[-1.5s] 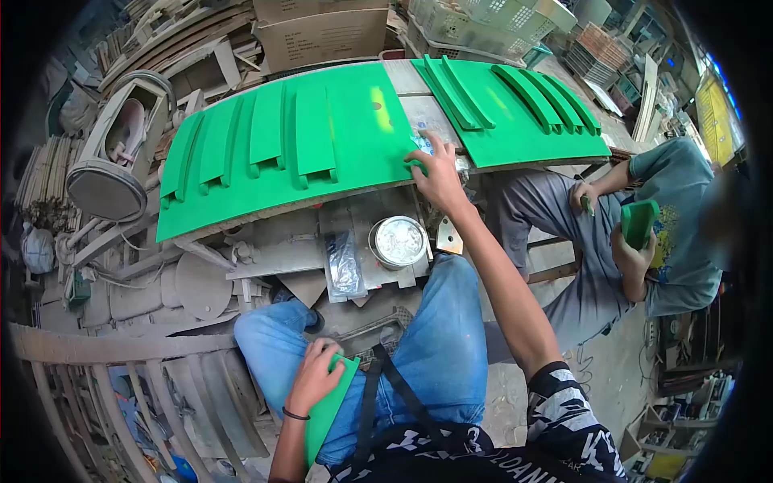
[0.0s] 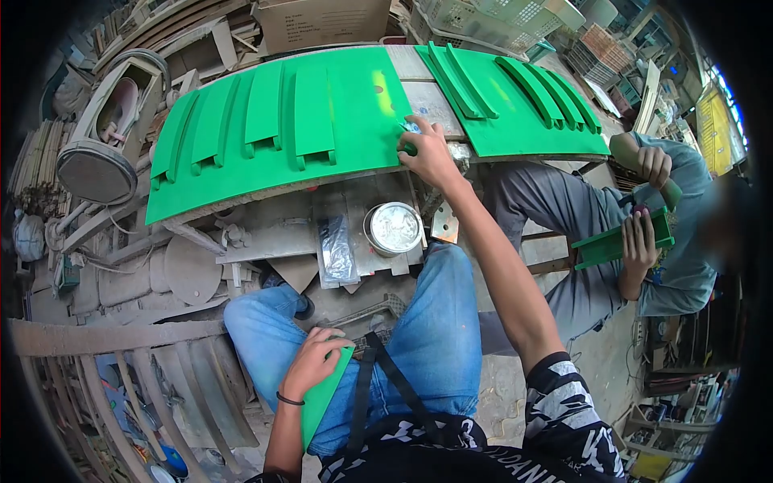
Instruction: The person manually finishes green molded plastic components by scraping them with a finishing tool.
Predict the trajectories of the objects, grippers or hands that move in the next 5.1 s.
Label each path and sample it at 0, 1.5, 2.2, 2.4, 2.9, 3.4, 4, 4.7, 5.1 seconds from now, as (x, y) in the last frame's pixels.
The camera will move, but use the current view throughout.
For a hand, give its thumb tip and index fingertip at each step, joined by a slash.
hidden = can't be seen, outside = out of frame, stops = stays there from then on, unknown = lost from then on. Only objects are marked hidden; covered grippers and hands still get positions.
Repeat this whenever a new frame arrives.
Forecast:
curved green plastic channel piece: (322, 396) (338, 384) (328, 388) (322, 396) stops
small folded blue-green sandpaper: (411, 129) (419, 136) (420, 124) (424, 133) (425, 143) (422, 151) (417, 121) (386, 265) (370, 337)
right hand: (402, 157)/(401, 145) (410, 161)/(407, 145) (406, 147)/(412, 132) (411, 155)/(413, 140) (410, 165)/(412, 151) (421, 175)/(405, 156) (417, 149)/(395, 129) (385, 189)/(366, 159) (376, 357)/(355, 342)

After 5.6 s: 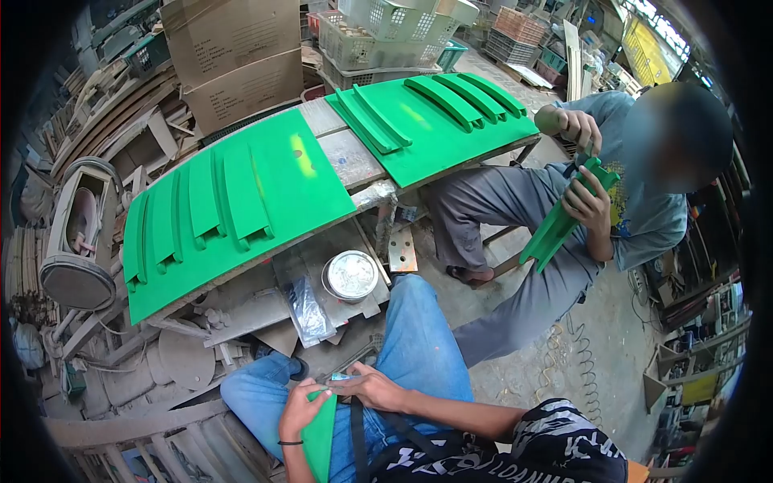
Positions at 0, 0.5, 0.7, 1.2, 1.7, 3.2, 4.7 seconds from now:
curved green plastic channel piece: (319, 437) (317, 436) (317, 435) (318, 435) (318, 429) (318, 413) (314, 427)
small folded blue-green sandpaper: (338, 378) (341, 378) (341, 377) (341, 381) (341, 382) (337, 382) (340, 394)
left hand: (331, 394)/(328, 389) (328, 394)/(323, 392) (330, 394)/(325, 391) (327, 394)/(324, 393) (324, 394)/(322, 394) (317, 394)/(315, 392) (301, 382)/(302, 386)

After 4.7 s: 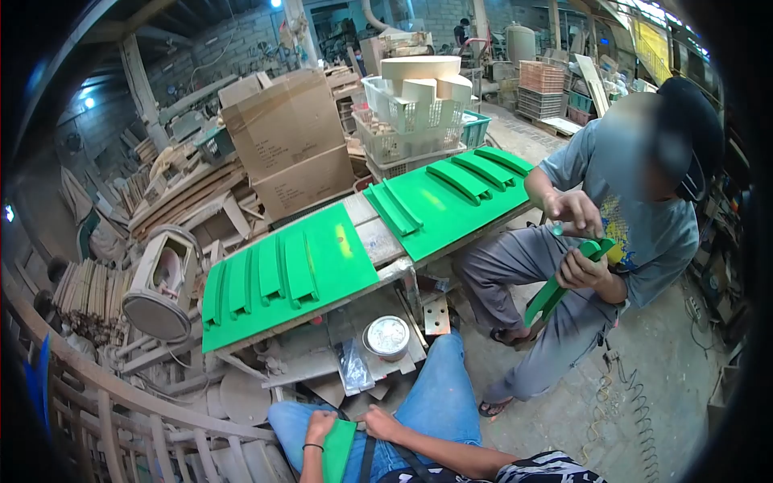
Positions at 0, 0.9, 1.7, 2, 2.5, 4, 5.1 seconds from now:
curved green plastic channel piece: (337, 453) (338, 448) (337, 442) (333, 435) (330, 436) (325, 449) (328, 453)
small folded blue-green sandpaper: (361, 425) (357, 410) (363, 416) (349, 401) (350, 403) (342, 400) (351, 403)
right hand: (367, 425)/(353, 418) (368, 410)/(351, 411) (378, 420)/(366, 424) (361, 417)/(344, 404) (360, 420)/(340, 407) (358, 412)/(338, 402) (363, 412)/(343, 407)

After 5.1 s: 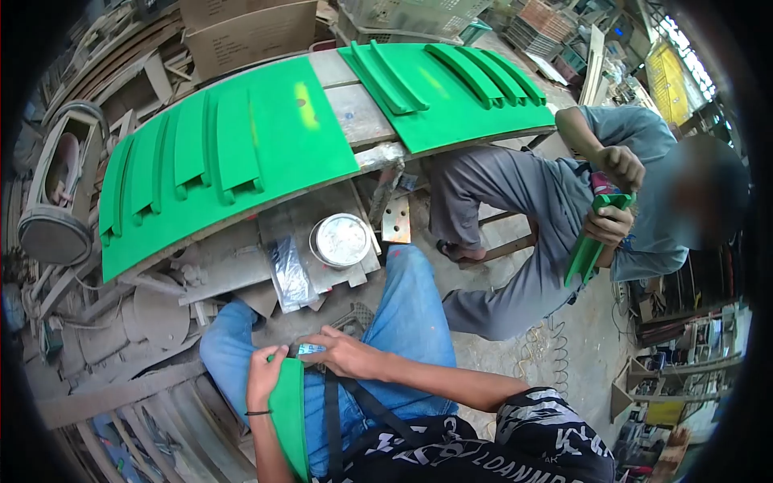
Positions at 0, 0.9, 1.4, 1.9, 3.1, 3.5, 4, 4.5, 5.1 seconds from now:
curved green plastic channel piece: (289, 417) (289, 406) stops
small folded blue-green sandpaper: (310, 349) (306, 348) (308, 348) (310, 349) (310, 351) (310, 348) (310, 349) (312, 347) (326, 351)
left hand: (286, 347)/(284, 361) (285, 348)/(284, 361) (286, 348)/(282, 363) (291, 349)/(286, 363) (289, 346)/(285, 360) (290, 348)/(288, 362) (290, 347)/(288, 360) (289, 348)/(287, 360) (306, 367)/(307, 356)
right hand: (327, 360)/(302, 356) (323, 361)/(298, 357) (324, 362)/(298, 356) (326, 362)/(301, 357) (323, 364)/(299, 356) (324, 362)/(299, 356) (325, 360)/(300, 353) (328, 360)/(303, 356) (326, 360)/(313, 342)

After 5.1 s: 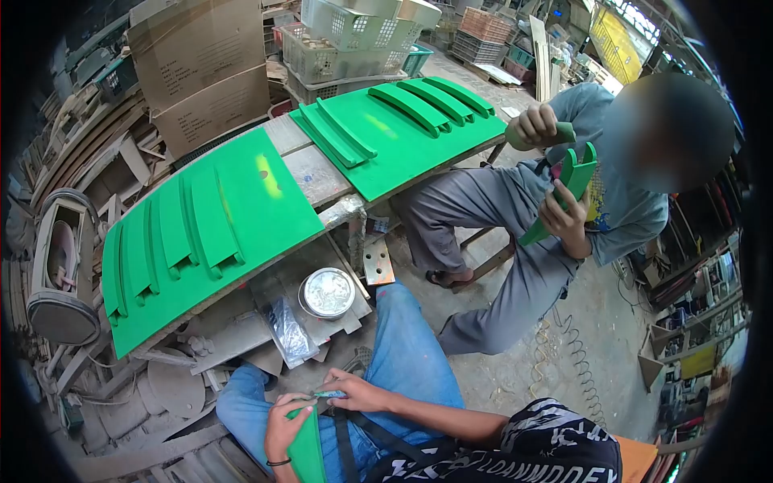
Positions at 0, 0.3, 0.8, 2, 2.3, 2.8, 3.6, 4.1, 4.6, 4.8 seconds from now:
curved green plastic channel piece: (306, 447) (304, 447) (304, 450) (307, 450) (306, 449) (306, 449) (306, 454) (306, 455) (294, 468) (292, 468)
small folded blue-green sandpaper: (329, 395) (324, 398) (319, 398) (317, 395) (319, 396) (320, 393) (316, 391) (351, 368) (342, 296) (337, 218)
left hand: (312, 412)/(312, 402) (308, 412)/(307, 407) (309, 413)/(306, 407) (313, 412)/(306, 409) (311, 409)/(305, 407) (306, 408)/(305, 408) (306, 407)/(305, 405) (288, 404)/(290, 399) (260, 411)/(265, 409) (250, 411)/(256, 413)
right hand: (330, 403)/(315, 388) (327, 406)/(317, 397) (318, 405)/(314, 397) (315, 402)/(314, 397) (316, 404)/(314, 398) (316, 405)/(315, 401) (312, 400)/(314, 394) (344, 380)/(338, 367) (344, 310)/(337, 293) (339, 235)/(334, 215)

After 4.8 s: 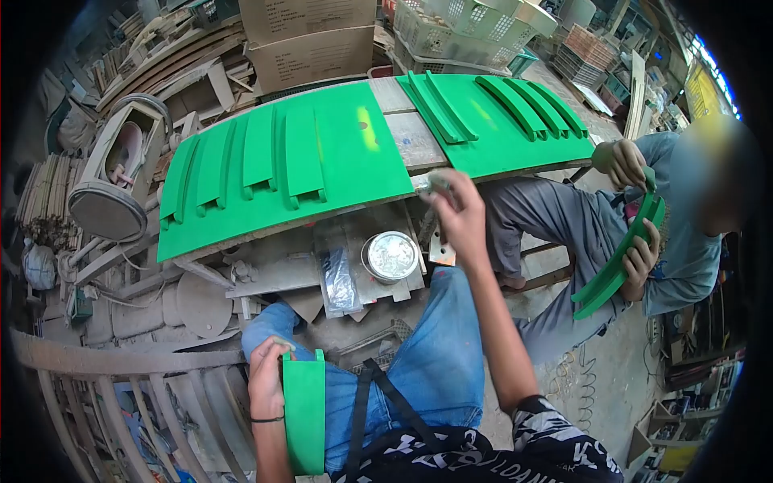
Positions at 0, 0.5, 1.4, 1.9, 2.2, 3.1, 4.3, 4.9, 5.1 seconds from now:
curved green plastic channel piece: (304, 413) (299, 415) (320, 413) (321, 413) (322, 413) stops
small folded blue-green sandpaper: (437, 184) (398, 241) (323, 351) (322, 347) (325, 345) (316, 340) (341, 339) (337, 351) (337, 351)
left hand: (285, 345)/(290, 348) (273, 347)/(275, 354) (300, 346)/(300, 349) (300, 347)/(301, 352) (301, 347)/(299, 357) (301, 348)/(301, 353) (320, 347)/(317, 347) (321, 348)/(323, 349) (322, 349)/(323, 348)
right hand: (434, 199)/(434, 179) (390, 195)/(355, 155) (337, 372)/(310, 359) (330, 367)/(305, 351) (334, 365)/(311, 349) (331, 351)/(309, 343) (354, 353)/(334, 343) (338, 367)/(329, 356) (339, 364)/(331, 353)

